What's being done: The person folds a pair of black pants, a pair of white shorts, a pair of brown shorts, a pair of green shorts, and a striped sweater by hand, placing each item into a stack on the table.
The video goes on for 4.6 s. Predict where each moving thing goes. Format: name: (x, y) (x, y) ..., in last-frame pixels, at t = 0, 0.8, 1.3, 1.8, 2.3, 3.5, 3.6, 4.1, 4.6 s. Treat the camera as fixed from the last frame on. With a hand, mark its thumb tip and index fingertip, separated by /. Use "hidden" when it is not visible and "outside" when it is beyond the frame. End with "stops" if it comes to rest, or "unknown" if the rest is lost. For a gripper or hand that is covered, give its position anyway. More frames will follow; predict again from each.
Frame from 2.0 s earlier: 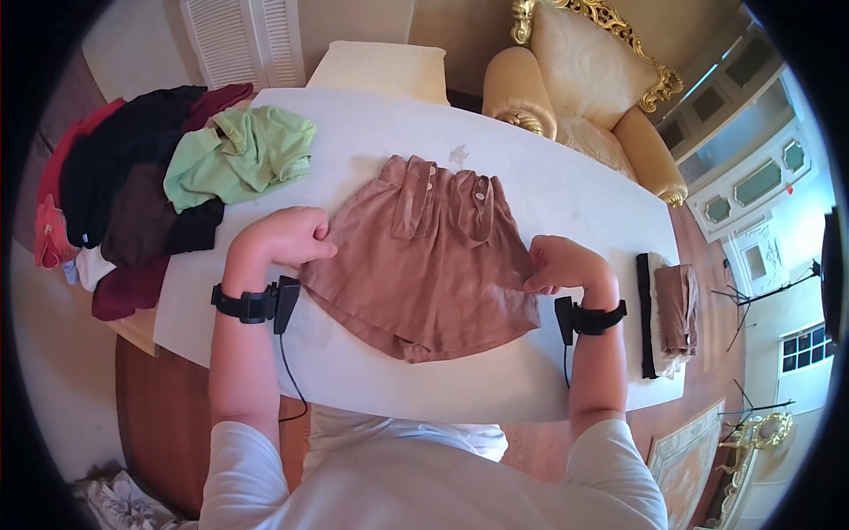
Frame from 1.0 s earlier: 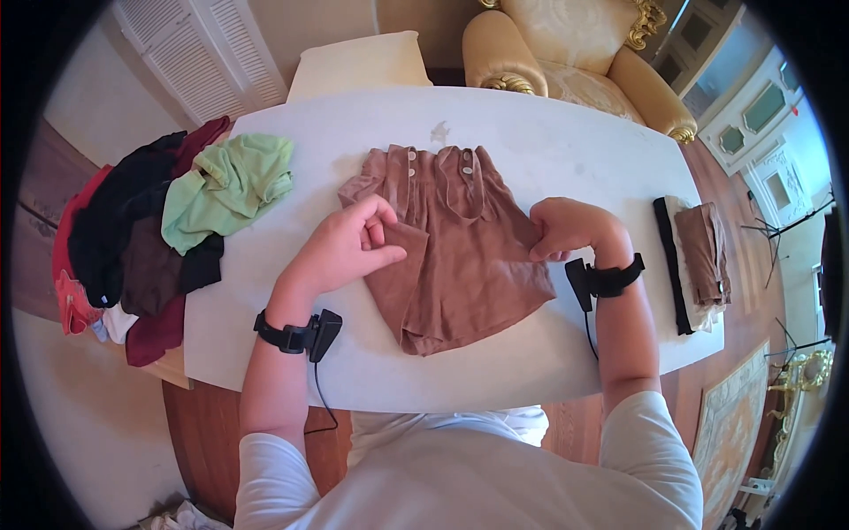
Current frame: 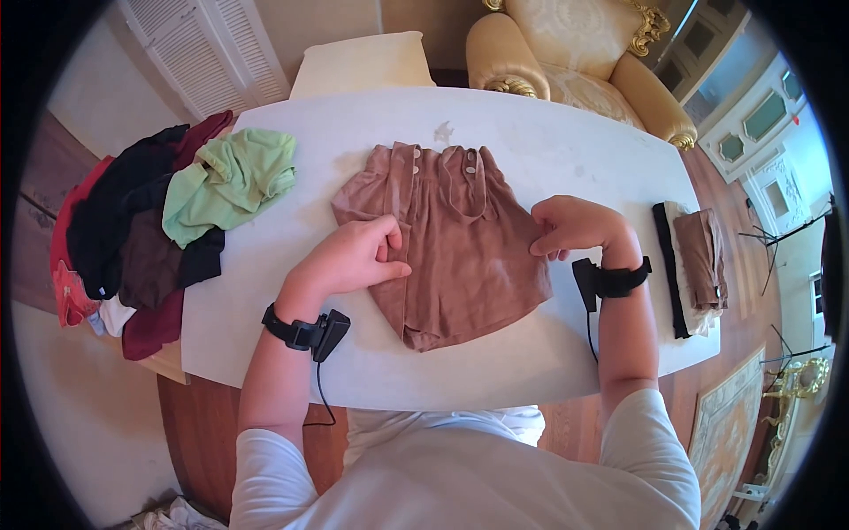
brown buttoned shorts: (446, 246) (427, 238) (427, 239) (426, 235) (430, 230) (427, 217) (427, 216) (427, 222) (428, 224)
left hand: (405, 270)/(389, 251) (386, 228)/(378, 224) (389, 210)/(381, 211) (406, 291)/(409, 218) (419, 310)/(415, 229) (432, 310)/(440, 261) (431, 311)/(439, 261) (384, 230)/(385, 219) (408, 292)/(403, 254)
right hand: (537, 251)/(550, 240) (489, 217)/(498, 214) (484, 221)/(496, 221) (485, 222)/(497, 216) (467, 260)/(468, 240) (456, 270)/(446, 220) (455, 272)/(446, 220) (473, 282)/(456, 248) (466, 316)/(449, 284)

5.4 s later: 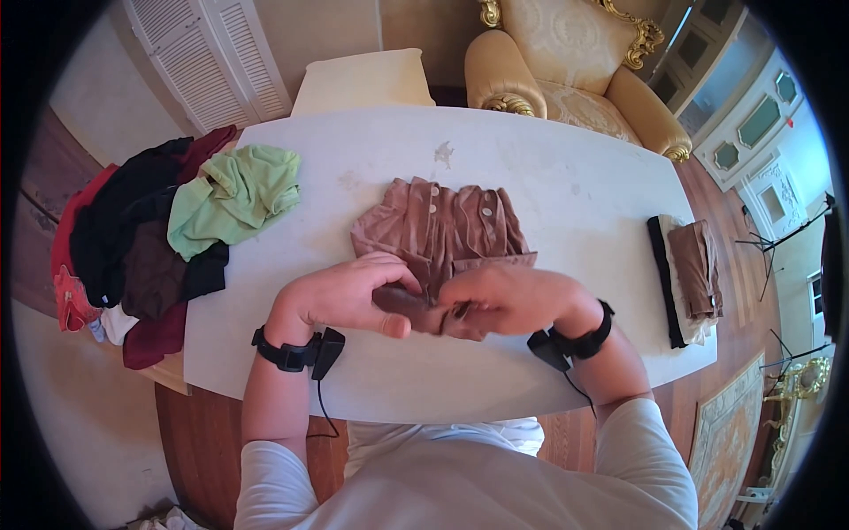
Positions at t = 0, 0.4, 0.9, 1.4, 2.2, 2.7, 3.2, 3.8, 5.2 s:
brown buttoned shorts: (442, 252) (446, 250) (446, 250) (445, 246) (437, 248) (436, 247) (437, 244) (472, 277) (490, 287)
left hand: (408, 332)/(406, 292) (424, 263)/(400, 265) (420, 268)/(411, 242) (423, 274)/(433, 247) (380, 248)/(333, 217) (399, 281)/(355, 218) (386, 258)/(365, 214) (428, 278)/(442, 247) (464, 307)/(455, 272)
right hand: (462, 319)/(446, 312) (468, 239)/(472, 232) (477, 263)/(463, 210) (469, 267)/(453, 253) (470, 277)/(456, 239) (470, 282)/(453, 253) (455, 289)/(438, 251) (467, 269)/(452, 263) (531, 249)/(536, 227)

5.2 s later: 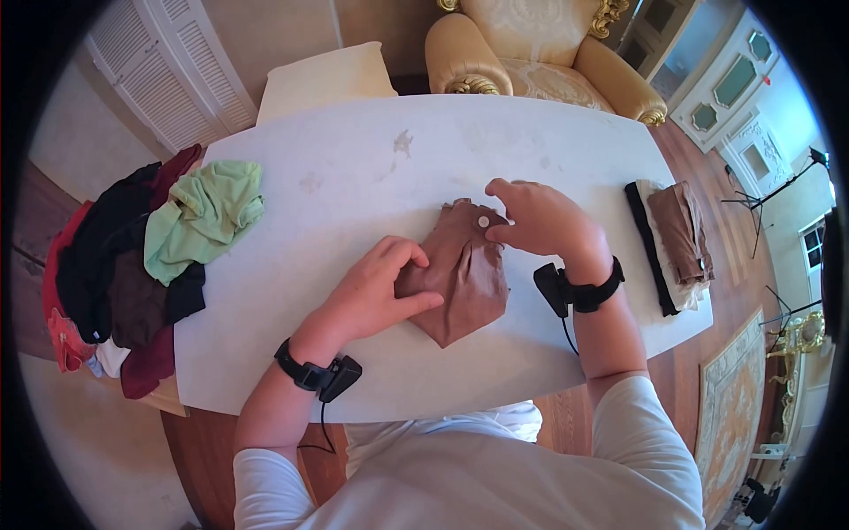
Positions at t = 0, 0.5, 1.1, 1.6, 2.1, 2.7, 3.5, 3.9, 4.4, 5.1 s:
brown buttoned shorts: (459, 274) (460, 274) (452, 279) (424, 272) (408, 267) (367, 223) (354, 213) (351, 210) (375, 229) (413, 282)
left hand: (433, 298)/(421, 263) (436, 315)/(424, 267) (421, 311)/(415, 254) (412, 289)/(419, 251) (391, 230)/(404, 215) (335, 195)/(355, 183) (308, 189)/(337, 173) (302, 188)/(336, 172) (333, 199)/(367, 183) (394, 242)/(419, 237)
right hand: (499, 230)/(503, 207) (496, 230)/(486, 203) (489, 233)/(478, 212) (461, 222)/(449, 209) (424, 227)/(417, 194) (422, 204)/(435, 208) (409, 225)/(413, 233) (409, 226)/(406, 228) (425, 197)/(419, 209) (416, 214)/(412, 201)

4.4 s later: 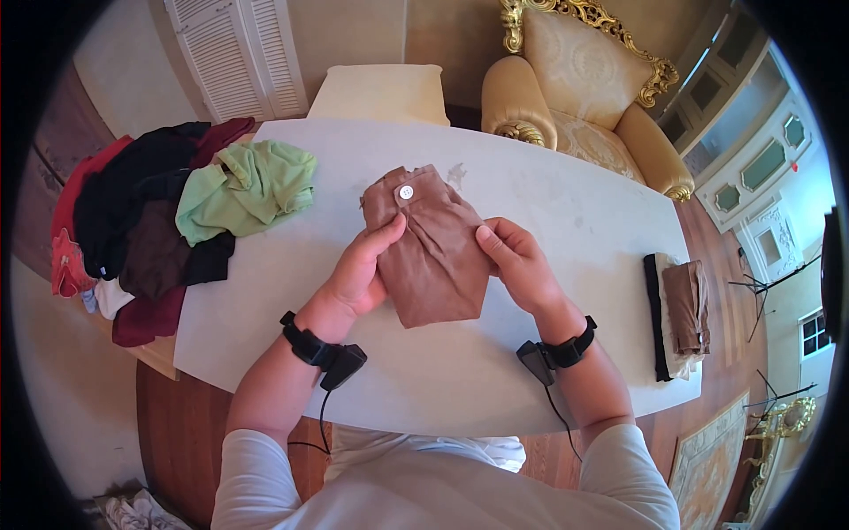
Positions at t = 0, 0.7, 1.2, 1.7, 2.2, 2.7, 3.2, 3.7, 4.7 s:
brown buttoned shorts: (427, 249) (450, 306) (459, 298) (473, 241) (466, 245) (464, 289) (459, 305) (456, 305) (454, 299)
left hand: (400, 211)/(427, 205) (445, 265)/(462, 266) (451, 294)/(465, 283) (428, 243)/(447, 228) (422, 254)/(445, 236) (389, 268)/(447, 262) (445, 284)/(460, 274) (441, 277)/(456, 269) (441, 273)/(456, 261)
right hand: (479, 232)/(469, 240) (470, 244)/(463, 232) (478, 243)/(477, 238) (532, 197)/(524, 190) (525, 200)/(514, 194) (506, 222)/(493, 216) (484, 228)/(479, 217) (469, 244)/(465, 255) (460, 273)/(451, 252)

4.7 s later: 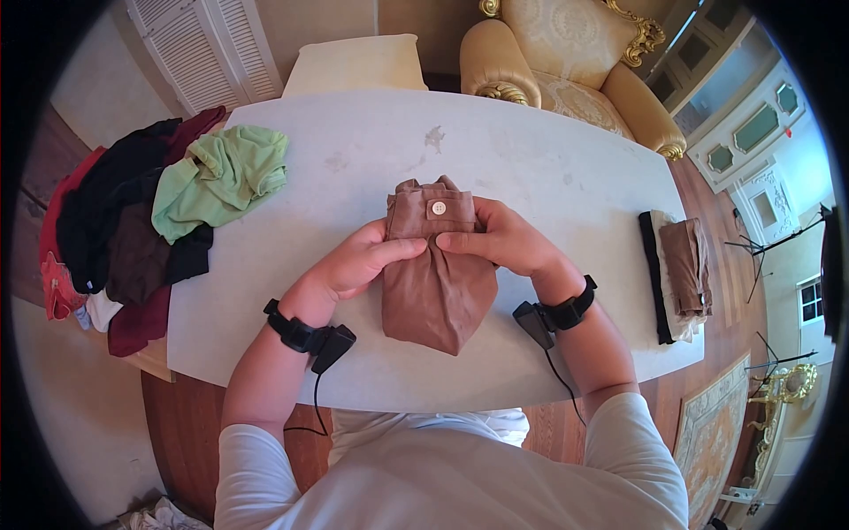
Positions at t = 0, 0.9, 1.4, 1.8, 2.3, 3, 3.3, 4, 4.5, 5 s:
brown buttoned shorts: (438, 268) (451, 247) (654, 252) (720, 278) (711, 274) (693, 271) stops
left hand: (421, 241)/(437, 227) (431, 271)/(440, 242) (431, 257)/(439, 249) (430, 252)/(437, 247) (425, 248)/(434, 243) (426, 247)/(434, 243) (426, 247)/(434, 244) (424, 249)/(434, 244) (428, 251)/(437, 246) (428, 252)/(442, 251)
right hand: (441, 240)/(431, 218) (474, 229)/(461, 196) (671, 241)/(669, 223) (734, 255)/(728, 239) (723, 256)/(715, 245) (716, 241)/(722, 224) (694, 247)/(697, 226) (675, 249)/(683, 230) (675, 249)/(684, 230) (603, 162)/(593, 148)

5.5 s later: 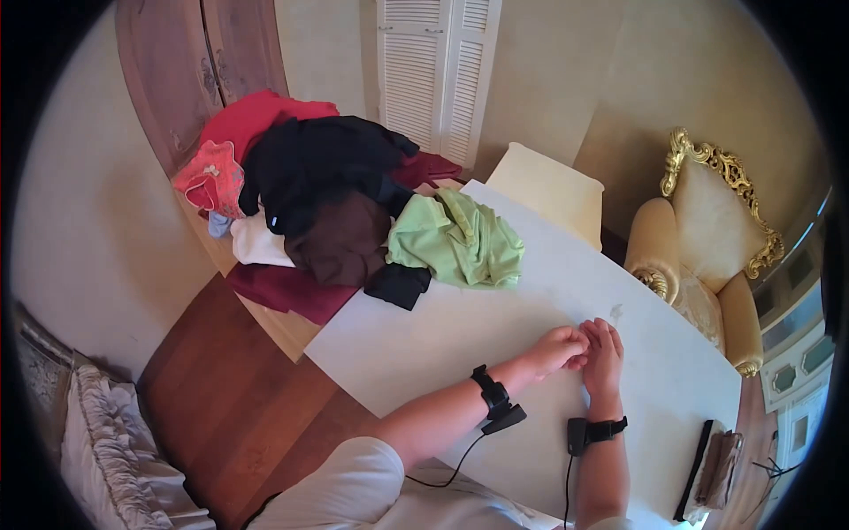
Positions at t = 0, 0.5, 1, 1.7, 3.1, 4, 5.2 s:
green elastic-waist shorts: (480, 244) (480, 244) (480, 244) (480, 244) (582, 369) (608, 358) (609, 351)
light green shirt: (421, 237) (421, 237) (437, 237) (485, 220) (557, 283) stops
left hand: (585, 343)/(587, 346) (575, 344)/(576, 344) (516, 270)/(520, 258) (498, 205)/(491, 191) (582, 346)/(577, 325) (619, 315)/(633, 298) (627, 304)/(627, 291)
right hand: (605, 323)/(597, 319) (588, 331)/(595, 318) (587, 333)/(595, 319) (582, 337)/(586, 322) (643, 346)/(645, 331) (667, 362)/(679, 345) (693, 351)/(700, 339)

